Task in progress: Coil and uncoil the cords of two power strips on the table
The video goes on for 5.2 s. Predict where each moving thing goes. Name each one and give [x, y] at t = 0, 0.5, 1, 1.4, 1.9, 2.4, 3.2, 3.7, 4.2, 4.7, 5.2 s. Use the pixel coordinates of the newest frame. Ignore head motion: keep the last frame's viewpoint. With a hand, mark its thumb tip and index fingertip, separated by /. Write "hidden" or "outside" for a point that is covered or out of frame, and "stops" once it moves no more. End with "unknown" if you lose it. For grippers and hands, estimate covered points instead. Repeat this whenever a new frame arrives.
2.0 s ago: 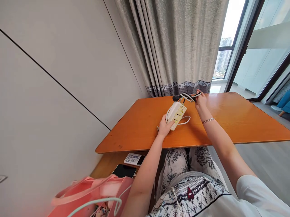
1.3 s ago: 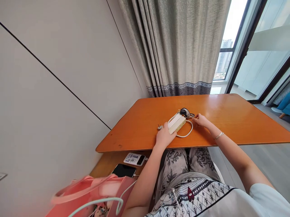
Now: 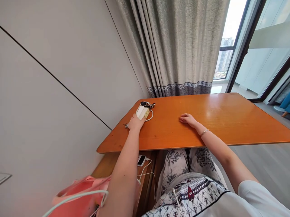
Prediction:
cream power strip with black cord: [146, 113] [140, 120] [143, 117] stops
left hand: [145, 118]/[136, 116] [159, 115]/[147, 107] [176, 119]/[173, 116] [175, 120]/[174, 117] [173, 121]/[173, 118] [173, 121]/[173, 118] [176, 121]/[174, 118] [175, 121]/[174, 118] [175, 121]/[175, 118] [161, 114]/[158, 106] [146, 116]/[136, 111]
right hand: [179, 118]/[180, 116] [180, 118]/[180, 117] [181, 121]/[181, 117] [179, 122]/[180, 117] [179, 122]/[180, 117] [180, 123]/[180, 118] [186, 122]/[185, 120] stops

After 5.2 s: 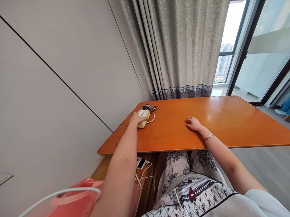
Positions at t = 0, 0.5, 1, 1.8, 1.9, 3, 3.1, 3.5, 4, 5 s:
cream power strip with black cord: [145, 119] [147, 117] [163, 113] [179, 118] [178, 118] [167, 121] stops
white power strip with white cord: [140, 114] [143, 114] [159, 110] [177, 114] [176, 115] [175, 110] stops
left hand: [148, 118]/[138, 112] [148, 120]/[140, 115] [163, 115]/[158, 110] [176, 122]/[176, 113] [175, 122]/[174, 113] [190, 114]/[188, 109] [190, 116]/[188, 109] [189, 117]/[187, 110] [189, 118]/[188, 111] [181, 115]/[183, 112]
right hand: [186, 125]/[185, 122] [186, 125]/[185, 122] [185, 120]/[185, 118] [206, 109]/[197, 112] [205, 108]/[196, 112] [190, 114]/[189, 112] [190, 114]/[189, 112] [190, 112]/[188, 112] [189, 113]/[187, 114] [190, 116]/[192, 116]

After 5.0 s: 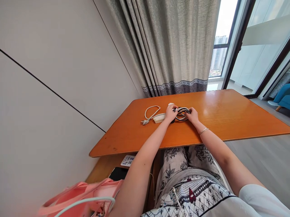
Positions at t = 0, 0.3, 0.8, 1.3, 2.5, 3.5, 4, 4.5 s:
cream power strip with black cord: [160, 118] [160, 118] [160, 118] [160, 118] [149, 117] [149, 117] [149, 117] [156, 117]
white power strip with white cord: [171, 106] [171, 106] [171, 106] [171, 106] [164, 108] [170, 110] stops
left hand: [176, 112]/[178, 108] [177, 111]/[177, 107] [176, 109]/[177, 106] [178, 111]/[181, 109] [164, 116]/[167, 113] [165, 117]/[167, 115] [164, 113]/[165, 111] [166, 104]/[165, 104]

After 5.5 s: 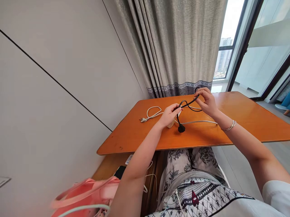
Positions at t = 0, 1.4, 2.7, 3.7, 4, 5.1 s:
cream power strip with black cord: [171, 123] [154, 123] [169, 126] [181, 130] [180, 132] [179, 132]
left hand: [183, 107]/[182, 110] [139, 94]/[143, 102] [160, 94]/[162, 103] [184, 100]/[182, 111] [184, 103]/[186, 111] [180, 100]/[175, 113]

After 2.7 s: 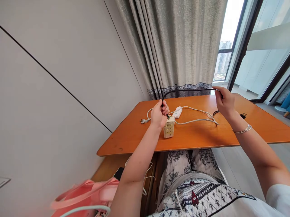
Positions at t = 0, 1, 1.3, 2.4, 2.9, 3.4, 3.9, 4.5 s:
cream power strip with black cord: [169, 127] [181, 131] [181, 132] [179, 133] [181, 137] [179, 136] [181, 134] [178, 129]
left hand: [161, 95]/[163, 105] [184, 101]/[182, 112] [185, 104]/[186, 112] [181, 101]/[175, 114] [172, 100]/[169, 112] [171, 100]/[170, 113] [165, 96]/[171, 108] [164, 97]/[172, 108]
right hand: [215, 91]/[210, 88] [187, 114]/[189, 111] [186, 113]/[186, 104] [194, 108]/[192, 109] [194, 106]/[193, 112] [195, 103]/[194, 110] [191, 121]/[187, 107] [192, 130]/[185, 125]

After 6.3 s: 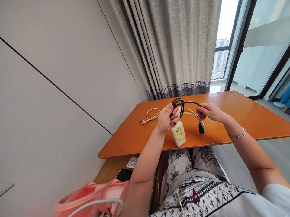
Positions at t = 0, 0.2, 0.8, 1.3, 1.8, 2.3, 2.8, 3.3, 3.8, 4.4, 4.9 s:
cream power strip with black cord: [179, 134] [179, 131] [178, 132] [179, 133] [178, 132] [179, 133] [179, 131] [181, 137] [183, 139] [184, 139] [182, 137]
left hand: [174, 100]/[171, 114] [175, 101]/[171, 113] [179, 106]/[176, 114] [179, 102]/[174, 114] [167, 97]/[168, 110] [174, 100]/[173, 113] unknown
right hand: [195, 108]/[198, 115] [194, 110]/[196, 116] [197, 124]/[197, 125] [200, 119]/[197, 120] [201, 118]/[198, 107] [193, 135]/[191, 131] [194, 120]/[191, 124] [179, 118]/[178, 103] [190, 104]/[183, 105] [190, 94]/[195, 107] [193, 106]/[185, 105]

